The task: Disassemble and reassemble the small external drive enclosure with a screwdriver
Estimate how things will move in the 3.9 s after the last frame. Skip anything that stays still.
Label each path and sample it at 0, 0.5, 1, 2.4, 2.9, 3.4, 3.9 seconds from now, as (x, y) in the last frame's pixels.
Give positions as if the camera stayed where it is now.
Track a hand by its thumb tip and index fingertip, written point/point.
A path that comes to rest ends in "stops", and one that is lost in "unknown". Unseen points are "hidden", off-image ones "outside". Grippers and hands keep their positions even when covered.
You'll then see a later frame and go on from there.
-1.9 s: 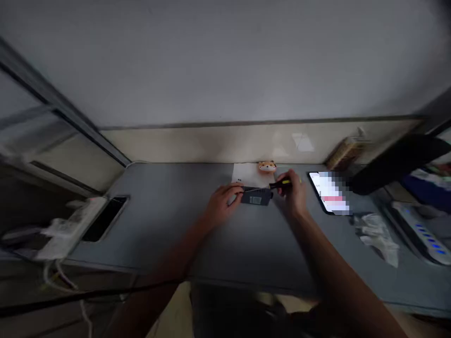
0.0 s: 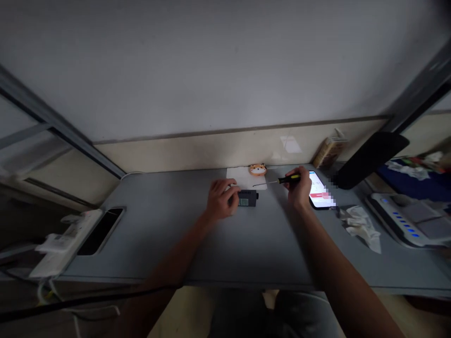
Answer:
black and yellow screwdriver: (280, 180) (282, 185) (279, 186) (264, 176) (273, 176) (276, 175) (272, 182)
dark enclosure base with label: (244, 198) (245, 198) (245, 198) (255, 204) (254, 205) (255, 202) (255, 198)
left hand: (234, 191)/(240, 192) (246, 196)/(249, 195) (249, 196)/(253, 196) (246, 201)/(250, 196) (246, 199)/(249, 195) (246, 218)/(249, 187) (243, 193)/(244, 200)
right hand: (301, 162)/(291, 176) (295, 167)/(289, 177) (293, 170)/(286, 179) (277, 166)/(271, 175) (288, 163)/(281, 174) (291, 162)/(287, 173) (282, 169)/(282, 177)

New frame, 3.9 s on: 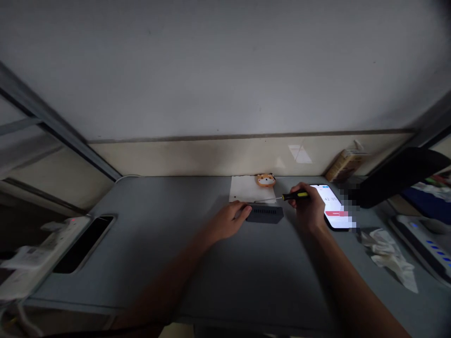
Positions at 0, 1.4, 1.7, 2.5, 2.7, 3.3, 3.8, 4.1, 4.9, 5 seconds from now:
black and yellow screwdriver: (285, 197) (283, 200) (286, 199) (267, 194) (260, 195) (258, 196) (281, 189) (296, 196) stops
dark enclosure base with label: (264, 213) (266, 214) (266, 214) (265, 214) (264, 213) (262, 216) (259, 214) (256, 212) stops
left hand: (251, 207)/(251, 215) (251, 206)/(253, 214) (251, 207)/(254, 211) (251, 208)/(253, 212) (249, 209)/(253, 211) (269, 249)/(279, 247) (253, 221)/(267, 218) (252, 218)/(264, 214) (252, 219)/(268, 208) (251, 219)/(266, 208)
right hand: (299, 183)/(297, 191) (295, 186)/(292, 194) (299, 184)/(297, 193) (279, 182)/(271, 192) (270, 188)/(262, 194) (269, 190)/(258, 196) (297, 176)/(288, 186) (311, 183)/(310, 189) stops

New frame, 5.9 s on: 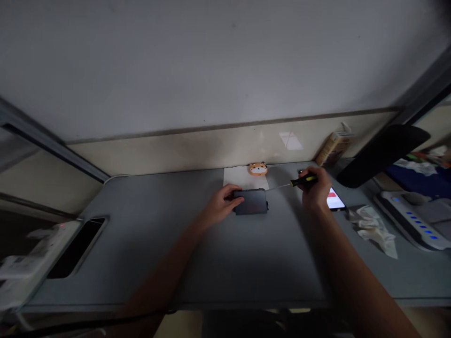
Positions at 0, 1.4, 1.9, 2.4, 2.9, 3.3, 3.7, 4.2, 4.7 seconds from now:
black and yellow screwdriver: (292, 183) (265, 208) (270, 207) (275, 199) (277, 191) (279, 188) (278, 187) (270, 196) (272, 196)
dark enclosure base with label: (250, 204) (251, 208) (254, 207) (253, 206) (252, 207) (252, 207) (247, 210) (240, 215) (239, 216)
dark enclosure cover with red lettering: (250, 201) (251, 205) (254, 204) (254, 204) (252, 204) (252, 204) (248, 208) (241, 213) (240, 214)
left hand: (243, 198)/(242, 192) (241, 198)/(246, 199) (248, 205)/(249, 209) (254, 211)/(253, 213) (233, 184)/(234, 188) (239, 197)/(240, 196) (237, 210)/(249, 198) (237, 205)/(248, 197) (237, 204)/(247, 198)
right hand: (310, 168)/(307, 175) (264, 199)/(262, 215) (272, 191)/(270, 204) (286, 180)/(280, 192) (292, 176)/(284, 184) (294, 174)/(288, 182) (294, 174)/(286, 184) (279, 180)/(274, 192) (282, 180)/(276, 192)

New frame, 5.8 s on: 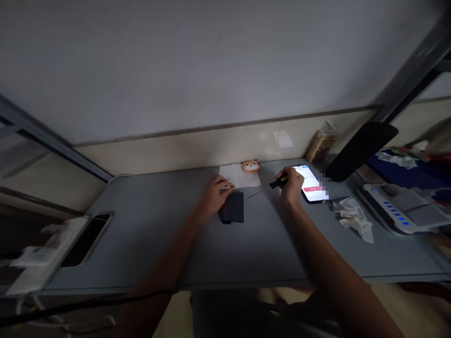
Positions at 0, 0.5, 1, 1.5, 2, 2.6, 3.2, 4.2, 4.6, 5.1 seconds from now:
black and yellow screwdriver: (273, 185) (282, 178) (272, 193) (271, 193) (254, 197) (267, 191) (258, 193) (255, 196) stops
dark enclosure base with label: (232, 208) (232, 207) (239, 206) (246, 205) (245, 205) (237, 204) stops
dark enclosure cover with red lettering: (233, 207) (233, 206) (238, 204) (244, 202) (243, 201) (257, 197) stops
right hand: (286, 168)/(279, 177) (297, 164)/(290, 172) (277, 177)/(275, 188) (274, 179)/(273, 191) (263, 184)/(258, 198) (275, 177)/(270, 189) (266, 180)/(263, 194) (262, 184)/(261, 198) (260, 185)/(261, 200) (259, 187)/(260, 201)

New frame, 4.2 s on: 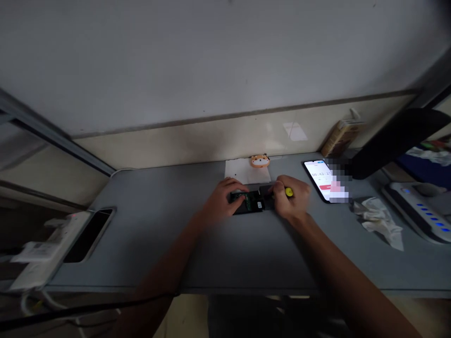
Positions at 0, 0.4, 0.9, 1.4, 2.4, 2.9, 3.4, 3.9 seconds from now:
black and yellow screwdriver: (268, 195) (266, 197) (266, 197) (264, 198) (264, 198) (265, 198) (264, 198) (257, 198)
left hand: (243, 196)/(248, 194) (251, 217)/(258, 192) (248, 219)/(257, 191) (249, 218)/(258, 192) (251, 212)/(257, 192) (252, 211)/(257, 194) (251, 209)/(256, 193) (227, 184)/(237, 180)
right hand: (276, 182)/(274, 198) (274, 183)/(275, 200) (272, 185)/(274, 201) (272, 185)/(273, 201) (274, 184)/(272, 200) (274, 183)/(274, 201) (273, 184)/(272, 200) (258, 190)/(257, 205)

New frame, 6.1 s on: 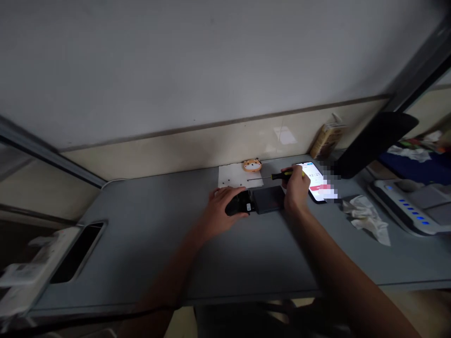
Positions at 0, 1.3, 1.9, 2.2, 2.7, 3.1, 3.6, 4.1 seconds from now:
black and yellow screwdriver: (275, 177) (278, 174) (273, 175) (272, 175) (258, 182) (260, 179) (264, 178) (271, 174)
green circuit board: (242, 203) (252, 225) stops
left hand: (245, 212)/(244, 190) (243, 181)/(243, 183) (222, 197)/(221, 200) (218, 194)/(220, 197) (219, 193)/(222, 195) (219, 194)/(222, 197) (215, 189)/(221, 190) (215, 189)/(221, 190)
right hand: (292, 162)/(282, 172) (296, 163)/(285, 169) (294, 166)/(282, 172) (296, 170)/(284, 174) (278, 174)/(266, 181) (281, 173)/(269, 179) (284, 173)/(271, 177) (292, 166)/(282, 172)

